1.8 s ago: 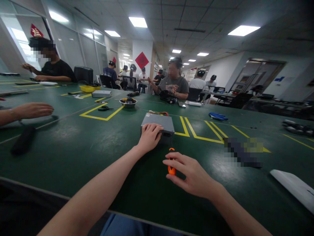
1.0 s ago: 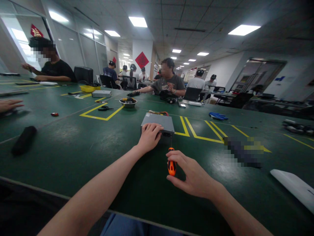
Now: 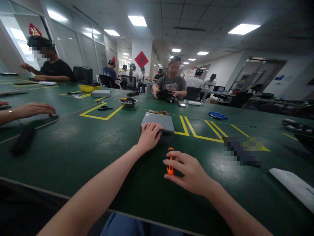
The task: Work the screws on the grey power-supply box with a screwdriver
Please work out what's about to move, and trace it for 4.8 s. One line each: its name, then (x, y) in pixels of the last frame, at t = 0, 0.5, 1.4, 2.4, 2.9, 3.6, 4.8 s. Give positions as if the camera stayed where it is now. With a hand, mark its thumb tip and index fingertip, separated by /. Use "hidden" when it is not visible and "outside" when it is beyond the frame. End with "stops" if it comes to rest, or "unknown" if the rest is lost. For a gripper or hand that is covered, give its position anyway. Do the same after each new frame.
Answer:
orange and black screwdriver: (171, 157) (171, 156) (172, 155) (178, 157) (176, 154) (170, 154) (166, 153)
right hand: (167, 176)/(165, 163) (169, 173)/(165, 162) (171, 172)/(167, 159) (177, 183)/(175, 167) (175, 176)/(171, 163) (168, 171)/(169, 159) (164, 172)/(161, 159)

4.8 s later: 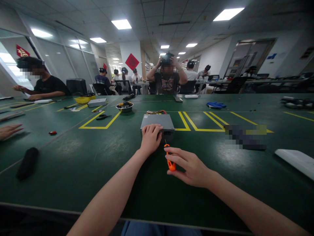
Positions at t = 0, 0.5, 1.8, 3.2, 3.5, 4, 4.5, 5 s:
right hand: (170, 172)/(165, 160) (168, 173)/(165, 161) (167, 173)/(164, 161) (165, 176)/(163, 164) (167, 175)/(159, 164) (166, 174)/(160, 164) (166, 176)/(164, 164) (165, 174)/(167, 162)

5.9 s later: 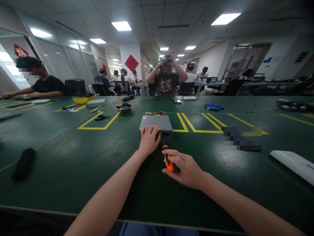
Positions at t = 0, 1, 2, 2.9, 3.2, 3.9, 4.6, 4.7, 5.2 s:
orange and black screwdriver: (166, 154) (164, 156) (166, 155) (168, 154) (166, 154) (166, 155) (180, 155) stops
right hand: (165, 173)/(166, 162) (166, 177)/(161, 162) (166, 174)/(163, 162) (166, 173)/(167, 160) (167, 173)/(163, 159) (165, 177)/(164, 160) (178, 172)/(175, 161) stops

